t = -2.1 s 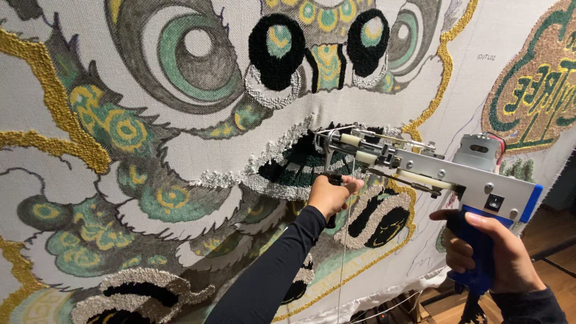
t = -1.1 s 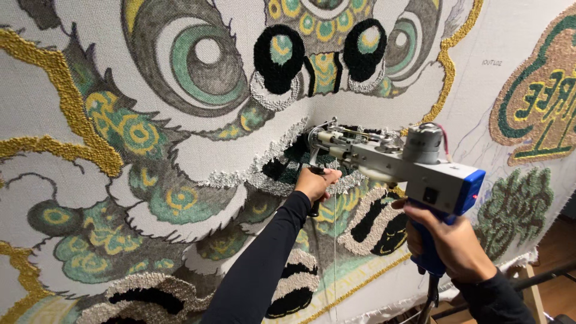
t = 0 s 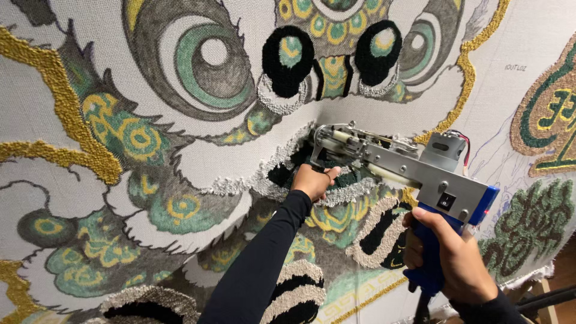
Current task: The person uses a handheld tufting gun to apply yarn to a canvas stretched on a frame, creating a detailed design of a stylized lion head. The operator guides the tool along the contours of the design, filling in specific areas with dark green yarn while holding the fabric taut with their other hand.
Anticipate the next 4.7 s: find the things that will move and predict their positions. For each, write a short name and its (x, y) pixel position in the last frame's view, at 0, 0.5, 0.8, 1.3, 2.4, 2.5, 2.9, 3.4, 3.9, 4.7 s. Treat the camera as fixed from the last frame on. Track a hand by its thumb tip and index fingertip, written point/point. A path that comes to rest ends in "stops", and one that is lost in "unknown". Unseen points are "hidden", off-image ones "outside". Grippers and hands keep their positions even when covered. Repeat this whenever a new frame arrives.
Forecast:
silver and blue tufting gun: (419, 176) (424, 163) (437, 173) (452, 188) (393, 202) (387, 207) (382, 200) (384, 201) (386, 201) (451, 206)
strand of pale yarn: (356, 248) (354, 240) (348, 243) (353, 256) (337, 259) (335, 258) (349, 241) hidden hidden (352, 267)
left hand: (337, 168)/(333, 177) (343, 158)/(334, 170) (359, 169)/(353, 164) (366, 182)/(364, 185) (332, 195)/(328, 199) (325, 195)/(315, 203) (307, 182)/(291, 176) (306, 185)/(295, 186) (304, 186)/(296, 188) (369, 196)/(367, 208)
right hand: (420, 213)/(408, 226) (428, 202)/(409, 215) (449, 212)/(427, 221) (481, 238)/(438, 228) (400, 236)/(402, 249) (389, 241)/(390, 248) (388, 241)/(387, 237) (385, 238)/(392, 229) (384, 234)/(390, 230) (482, 244)/(467, 241)

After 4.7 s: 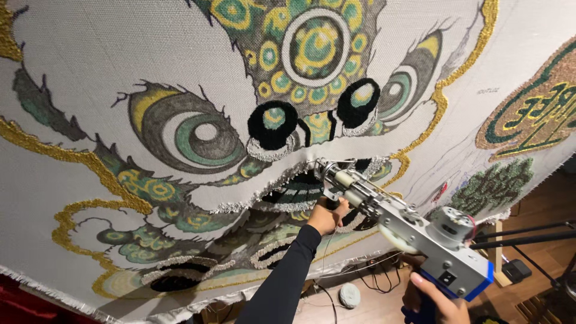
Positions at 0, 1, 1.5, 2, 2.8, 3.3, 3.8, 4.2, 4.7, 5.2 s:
silver and blue tufting gun: (412, 232) (394, 240) (390, 234) (354, 221) (357, 218) (384, 223) (426, 231) (439, 196) (338, 199) (352, 215)
strand of pale yarn: (324, 261) (321, 263) (325, 258) (313, 252) (318, 253) (321, 254) (339, 254) (352, 253) (443, 262) (495, 246)
left hand: (349, 203)/(347, 211) (333, 216)/(333, 216) (331, 213)/(331, 212) (316, 199)/(316, 201) (312, 186)/(307, 193) (331, 199)/(327, 186) (352, 209)/(352, 208) (346, 200)/(352, 202) (274, 209)/(275, 213) (293, 220)/(294, 217)
right hand: (417, 280)/(410, 271) (397, 278)/(398, 284) (392, 271)/(395, 279) (352, 265)/(355, 250) (349, 258)/(350, 262) (381, 263)/(381, 269) (457, 281)/(435, 275) (365, 254)/(360, 222) (492, 302)/(502, 301) (498, 211)/(500, 202)

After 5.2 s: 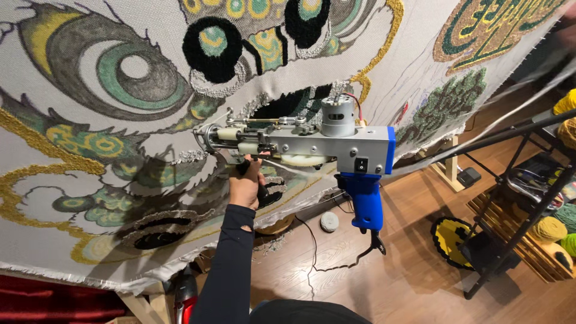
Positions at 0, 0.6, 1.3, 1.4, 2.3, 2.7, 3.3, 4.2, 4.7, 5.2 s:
silver and blue tufting gun: (317, 147) (333, 138) (371, 155) (371, 155) (356, 157) (353, 156) (319, 158) (321, 157) (346, 159) (373, 158)
strand of pale yarn: (450, 153) (278, 175) (296, 197) (298, 197) (295, 194) (294, 195) (291, 185) (296, 186) (298, 186) (311, 186)
left hand: (258, 161)/(258, 158) (266, 150)/(269, 155) (309, 156)/(302, 165) (309, 156)/(300, 166) (295, 153)/(290, 151) (294, 151)/(289, 153) (264, 137)/(248, 142) (256, 125)/(244, 132) (293, 136)/(285, 131) (311, 147)/(315, 140)
right hand: (452, 119)/(455, 110) (403, 172)/(374, 160) (381, 181)/(382, 185) (379, 182)/(380, 185) (357, 180)/(361, 184) (353, 180)/(356, 184) (311, 190)/(315, 193) (312, 189)/(315, 194) (344, 192)/(344, 201) (379, 193)/(380, 199)

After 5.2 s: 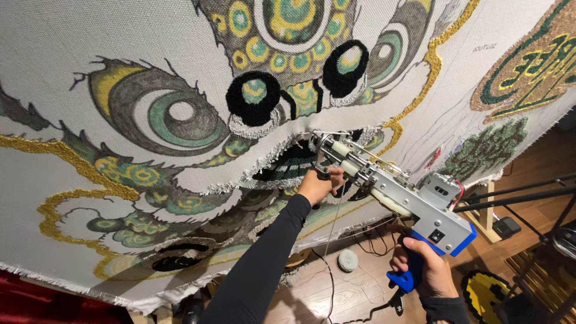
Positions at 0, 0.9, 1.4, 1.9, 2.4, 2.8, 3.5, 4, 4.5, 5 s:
silver and blue tufting gun: (403, 201) (393, 200) (391, 198) (373, 194) (354, 194) (358, 193) (396, 195) (411, 199) (392, 201) (381, 196)
strand of pale yarn: (335, 221) (321, 234) (320, 229) (318, 226) (313, 217) (325, 211) (313, 227) (329, 225) (322, 228) (315, 224)
left hand: (338, 180)/(342, 174) (336, 191)/(330, 193) (333, 191)/(328, 195) (322, 182)/(318, 183) (289, 164)/(277, 167) (288, 160)/(276, 163) (336, 173)/(335, 172) (346, 180)/(339, 184) (333, 188)/(331, 184) (324, 183)/(326, 178)
right hand: (409, 241)/(409, 247) (401, 239)/(384, 233) (397, 236)/(378, 229) (370, 228)/(371, 235) (349, 231)/(347, 235) (347, 227)/(345, 228) (402, 234)/(400, 234) (423, 244)/(418, 250) (399, 240)/(383, 230) (385, 233)/(370, 226)

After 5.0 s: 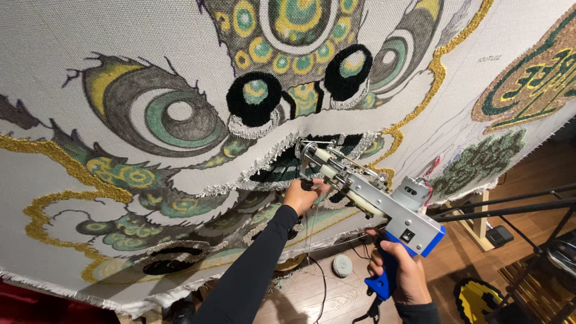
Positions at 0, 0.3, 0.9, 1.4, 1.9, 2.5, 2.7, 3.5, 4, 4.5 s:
silver and blue tufting gun: (382, 204) (360, 201) (353, 196) (353, 195) (372, 193) (402, 199) (409, 202) (393, 206) (392, 205) (357, 197)
strand of pale yarn: (313, 229) (314, 222) (312, 229) (316, 221) (318, 217) (324, 226) (329, 228) (319, 233) (318, 231) (310, 218)
left hand: (324, 188)/(325, 183) (307, 178)/(298, 184) (292, 164)/(280, 172) (293, 161)/(283, 169) (318, 165)/(310, 170) (341, 180)/(339, 175) (346, 181)/(344, 180) (339, 190)/(333, 188) (338, 190)/(332, 188) (307, 169)/(294, 176)
right hand: (386, 243)/(370, 234) (357, 239)/(356, 238) (343, 233)/(339, 233) (345, 232)/(342, 231) (369, 235)/(368, 241) (409, 243)/(387, 231) (420, 246)/(409, 248) (402, 248)/(382, 237) (398, 247)/(378, 235) (353, 233)/(352, 235)

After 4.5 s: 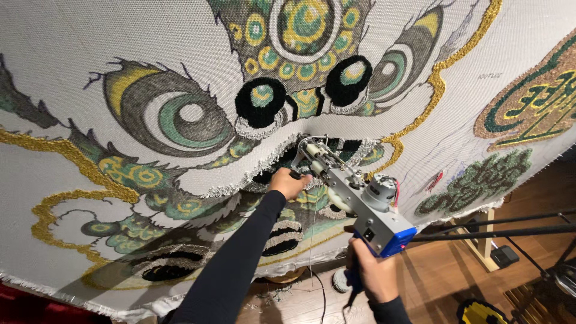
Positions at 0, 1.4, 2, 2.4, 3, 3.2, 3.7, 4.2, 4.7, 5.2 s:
silver and blue tufting gun: (360, 205) (399, 212) (411, 219) (407, 217) (393, 216) (392, 213) (364, 205) (354, 206) (357, 204) (374, 206)
strand of pale yarn: (313, 225) (328, 231) (332, 240) (325, 241) (320, 242) (320, 239) (316, 230) (319, 225) (318, 225) (326, 227)
left hand: (311, 177)/(298, 184) (339, 184)/(339, 185) (345, 192)/(338, 195) (344, 200)/(335, 203) (333, 203)/(324, 206) (333, 200)/(324, 203) (317, 183)/(312, 188) (307, 174)/(299, 185) (309, 172)/(298, 181) (322, 178)/(321, 169)
right hand: (356, 240)/(355, 242) (406, 257)/(392, 246) (424, 266)/(408, 256) (419, 265)/(397, 251) (402, 258)/(383, 247) (400, 255)/(379, 243) (365, 245)/(358, 238) (349, 244)/(347, 241) (351, 239)/(348, 238) (371, 246)/(363, 238)

